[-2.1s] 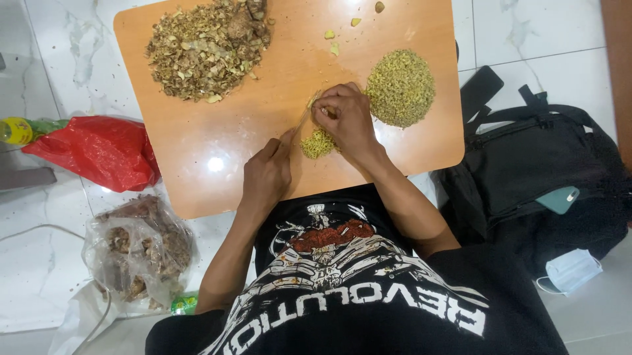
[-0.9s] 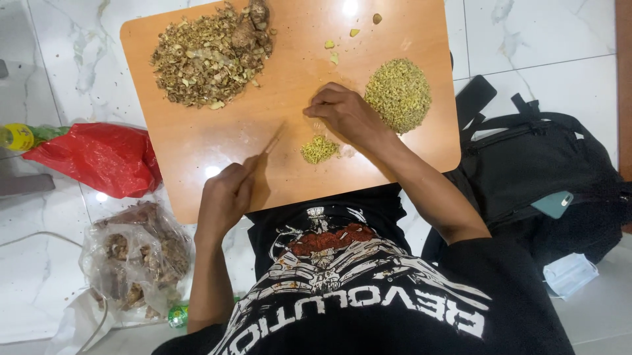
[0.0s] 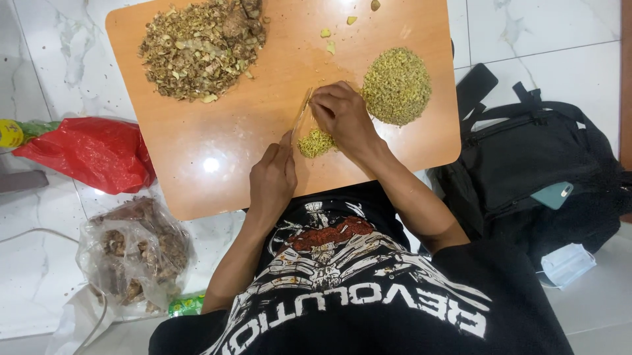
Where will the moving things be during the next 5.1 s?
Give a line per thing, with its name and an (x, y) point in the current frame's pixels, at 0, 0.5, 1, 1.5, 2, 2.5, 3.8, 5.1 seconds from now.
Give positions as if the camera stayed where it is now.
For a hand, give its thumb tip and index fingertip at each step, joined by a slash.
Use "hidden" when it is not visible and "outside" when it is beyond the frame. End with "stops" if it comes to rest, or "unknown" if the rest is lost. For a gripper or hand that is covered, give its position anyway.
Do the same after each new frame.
small knife with yellow handle: (297, 124) (296, 126) (297, 127) (297, 130) (298, 128) (302, 131) (278, 156) (295, 125)
yellow ginger slice: (325, 34) (325, 34) (325, 34) (325, 34) (325, 34) (325, 34) hidden (304, 100)
left hand: (288, 153)/(291, 133) (286, 154)/(291, 133) (284, 156)/(290, 136) (285, 157)/(291, 138) (287, 156)/(293, 136) (290, 156)/(296, 137) (262, 171)/(272, 163) (288, 149)/(288, 136)
right hand: (312, 104)/(310, 105) (314, 106)/(316, 110) (317, 106)/(334, 109) (319, 106)/(331, 111) (321, 107)/(332, 113) (322, 111)/(332, 115) (329, 129)/(310, 139) (309, 105)/(306, 102)

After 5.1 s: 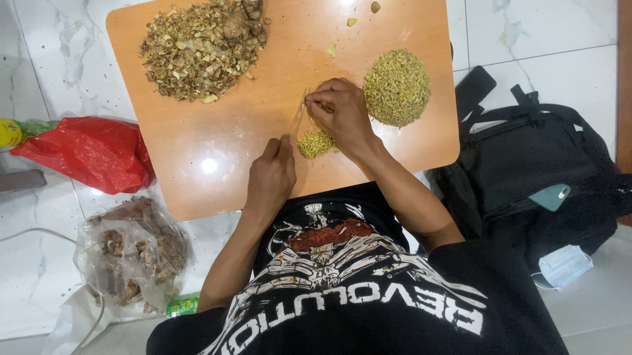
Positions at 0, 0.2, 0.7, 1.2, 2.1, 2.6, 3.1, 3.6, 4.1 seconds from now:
small knife with yellow handle: (295, 125) (296, 124) (299, 126) (301, 127) (301, 124) (276, 148) (293, 125) (302, 122) (303, 123)
left hand: (288, 149)/(288, 136) (288, 148)/(289, 134) (292, 148)/(293, 134) (293, 149)/(293, 137) (294, 145)/(295, 134) (268, 168)/(274, 152) (289, 152)/(289, 141) (295, 146)/(295, 136) (296, 147)/(297, 136)
right hand: (310, 106)/(306, 102) (310, 106)/(308, 103) (313, 106)/(311, 101) (314, 105)/(315, 105) (307, 86)/(303, 89) (307, 104)/(302, 99) (307, 108)/(307, 107) (314, 108)/(310, 107) (315, 110)/(313, 108)

